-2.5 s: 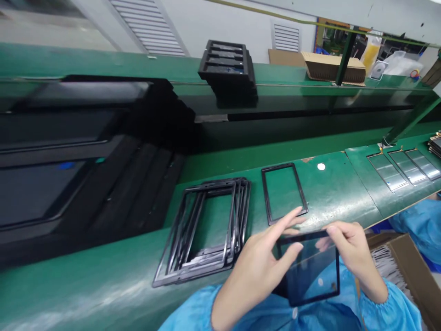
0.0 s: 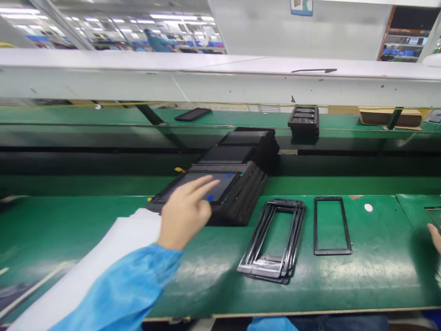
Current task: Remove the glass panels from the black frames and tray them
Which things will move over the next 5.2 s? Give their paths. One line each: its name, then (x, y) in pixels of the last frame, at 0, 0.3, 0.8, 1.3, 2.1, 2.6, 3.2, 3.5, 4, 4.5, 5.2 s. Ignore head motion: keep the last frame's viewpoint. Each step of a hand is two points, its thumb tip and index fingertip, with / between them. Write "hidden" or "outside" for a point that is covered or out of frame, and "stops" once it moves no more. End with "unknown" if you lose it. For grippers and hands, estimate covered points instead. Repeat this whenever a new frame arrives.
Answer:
glass touch panel: (435, 217) (431, 226) (413, 272) outside (360, 301) (358, 296) (357, 291) (354, 304) (364, 309) (344, 288) (347, 299)
black plastic frame: (270, 237) (270, 237) (291, 230) (320, 254) (350, 283) (355, 293) (354, 287) (354, 304) (364, 309) (344, 288) (347, 299)
left hand: (209, 197)/(222, 182) (265, 213)/(268, 200) (283, 204)/(282, 200) (301, 215)/(301, 205) (330, 253)/(332, 233) (333, 257)/(334, 235) (334, 252)/(333, 232) (334, 262)/(336, 243) (345, 286)/(356, 260) (323, 257)/(314, 243) (329, 266)/(337, 255)
right hand: (426, 220)/(430, 218) (419, 239)/(421, 237) (403, 305)/(409, 277) outside (376, 295)/(383, 268) (375, 295)/(384, 267) (371, 294)/(380, 265) (388, 278)/(390, 252) (363, 274)/(358, 264) (395, 269)/(382, 289) (379, 286)/(373, 280)

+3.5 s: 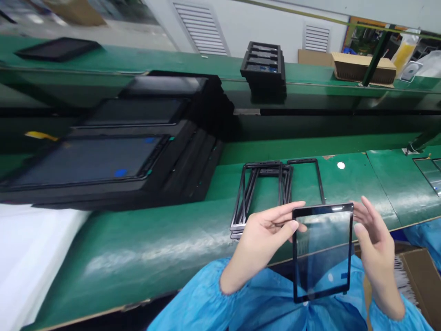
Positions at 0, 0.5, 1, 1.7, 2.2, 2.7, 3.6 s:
glass touch panel: (322, 253) (334, 255) (316, 241) (315, 250) (304, 266) (315, 268) (326, 242)
black plastic frame: (322, 253) (333, 255) (315, 241) (315, 250) (304, 266) (315, 268) (326, 242)
left hand: (303, 222)/(305, 204) (313, 241)/(325, 216) (290, 219)/(281, 208) (298, 226)/(306, 215) (312, 238)/(326, 229) (307, 230)/(313, 226) (291, 220)/(290, 212)
right hand: (353, 225)/(356, 204) (331, 227)/(327, 219) (360, 217)/(348, 234) (346, 233)/(341, 228) (332, 237)/(325, 221) (348, 220)/(333, 240) (358, 227)/(354, 219)

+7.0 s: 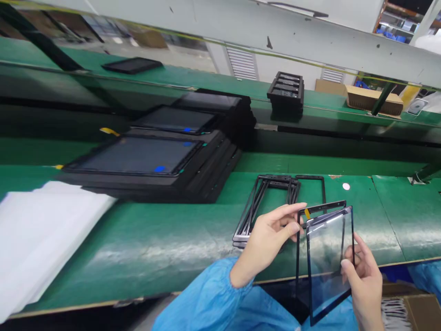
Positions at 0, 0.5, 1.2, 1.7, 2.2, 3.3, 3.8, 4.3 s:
glass touch panel: (331, 265) (329, 261) (328, 259) (327, 255) (334, 267) (324, 255) (330, 267) (325, 275)
black plastic frame: (321, 256) (325, 260) (328, 262) (327, 259) (324, 273) (313, 262) (319, 274) (313, 283)
left hand: (303, 225)/(307, 207) (306, 229)/(308, 211) (307, 226)/(309, 209) (308, 225)/(308, 210) (304, 237)/(306, 223) (290, 232)/(284, 220) (318, 246)/(325, 245) (316, 239)/(317, 234)
right hand: (344, 257)/(353, 235) (344, 257)/(354, 236) (341, 259)/(351, 236) (342, 259)/(350, 237) (354, 234)/(349, 232) (366, 244)/(353, 241) (348, 253)/(342, 247) (357, 237)/(336, 243)

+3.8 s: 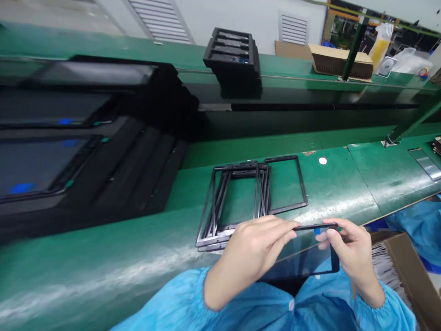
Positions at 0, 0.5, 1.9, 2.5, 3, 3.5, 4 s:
glass touch panel: (300, 253) (294, 264) (289, 253) (281, 273) (268, 264) (237, 266) (252, 251)
black plastic frame: (300, 253) (294, 264) (289, 253) (281, 273) (268, 264) (237, 266) (252, 251)
left hand: (291, 230)/(300, 226) (287, 224)/(292, 217) (272, 229)/(286, 218) (256, 246)/(279, 230) (237, 244)/(245, 201) (164, 245)/(185, 219) (195, 236)/(209, 208)
right hand: (325, 228)/(319, 223) (332, 211)/(314, 220) (334, 224)/(330, 219) (333, 231)/(331, 226) (328, 221)/(327, 217) (307, 214)/(305, 206) (295, 219)/(293, 211)

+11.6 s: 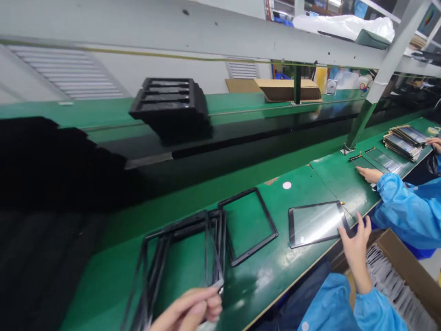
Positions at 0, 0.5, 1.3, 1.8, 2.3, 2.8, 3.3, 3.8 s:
glass touch panel: (317, 223) (304, 288) outside outside outside (236, 328) (224, 324) outside
black plastic frame: hidden hidden outside outside outside (241, 326) (230, 322) outside
right hand: (341, 226)/(355, 214) (332, 248)/(329, 235) (252, 298)/(247, 281) (264, 287)/(264, 272) (270, 279)/(267, 262) (288, 264)/(284, 252) (283, 266)/(285, 252) (276, 268)/(278, 258)

